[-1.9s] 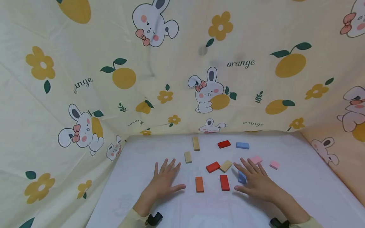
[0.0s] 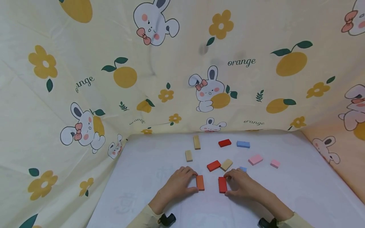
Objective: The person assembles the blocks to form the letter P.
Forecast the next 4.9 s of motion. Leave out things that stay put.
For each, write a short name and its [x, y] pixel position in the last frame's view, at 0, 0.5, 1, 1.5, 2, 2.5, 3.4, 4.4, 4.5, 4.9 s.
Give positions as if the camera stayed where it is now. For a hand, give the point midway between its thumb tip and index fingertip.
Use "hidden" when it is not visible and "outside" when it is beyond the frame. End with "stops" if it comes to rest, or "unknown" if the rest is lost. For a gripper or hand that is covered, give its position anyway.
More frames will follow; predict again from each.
orange block: [200, 183] [201, 183] [201, 185] [203, 188] [203, 190] [205, 191] stops
red block: [222, 185] [214, 195] [207, 205] [205, 207] [206, 207] [206, 209] stops
left hand: [201, 183] [202, 183] [203, 185] [204, 188] [204, 190] [205, 192] [205, 191] [208, 197] stops
right hand: [227, 187] [219, 196] [212, 205] [211, 208] [212, 209] [212, 212] [213, 209] [220, 170] [220, 170] [218, 168]

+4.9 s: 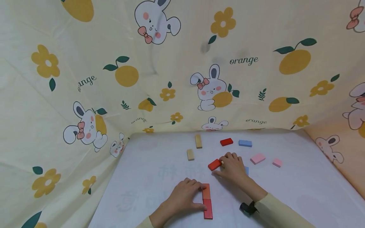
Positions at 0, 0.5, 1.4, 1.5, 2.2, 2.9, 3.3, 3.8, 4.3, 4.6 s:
red block: [214, 165] [212, 165] [207, 173] [207, 174] [205, 176] stops
right hand: [219, 167] [217, 166] [212, 173] [212, 174] [211, 176] [210, 176] [210, 177] [210, 175] [208, 164] [205, 159]

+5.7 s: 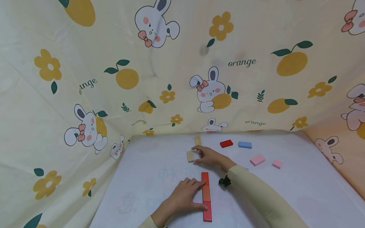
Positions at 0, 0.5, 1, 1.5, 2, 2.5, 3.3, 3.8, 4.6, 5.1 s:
short plain wooden block: [190, 156] [191, 157] [191, 157] [195, 158] [202, 162] [204, 164] stops
right hand: [196, 156] [196, 157] [196, 158] [201, 158] [208, 162] [210, 165] [209, 166] [209, 166] [206, 146] [204, 144]

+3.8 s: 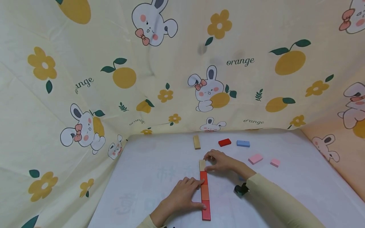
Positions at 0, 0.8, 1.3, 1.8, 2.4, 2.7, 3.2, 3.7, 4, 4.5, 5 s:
long plain wooden block: [197, 142] [197, 142] [197, 142] [197, 142] [196, 143] [197, 144] [199, 147] [201, 150] stops
right hand: [208, 165] [205, 145] [202, 143] [200, 143] [200, 143] [201, 144] [203, 146] [206, 150] stops

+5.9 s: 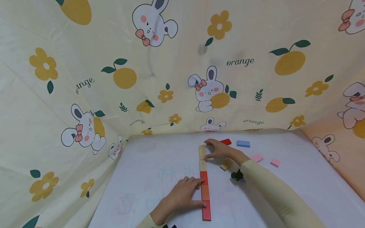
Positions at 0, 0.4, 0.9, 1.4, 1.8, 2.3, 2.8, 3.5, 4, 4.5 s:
red block: [226, 142] [226, 142] [226, 142] [224, 143] [224, 144] [217, 144] [214, 146] stops
left hand: [209, 193] [209, 186] stops
right hand: [207, 150] [216, 149] [226, 142] [228, 142] [228, 144] [222, 145] [218, 146] stops

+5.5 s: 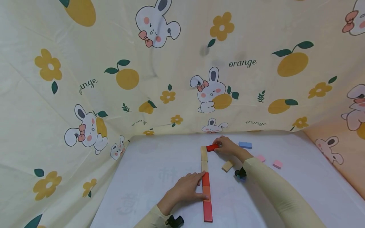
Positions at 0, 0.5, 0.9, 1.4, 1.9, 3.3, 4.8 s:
light blue block: [245, 145] [245, 145] [245, 145] [245, 145] [244, 144] [228, 147] [225, 148]
right hand: [217, 148] [217, 148] [220, 145] [235, 142] [245, 144] [231, 148] [227, 150]

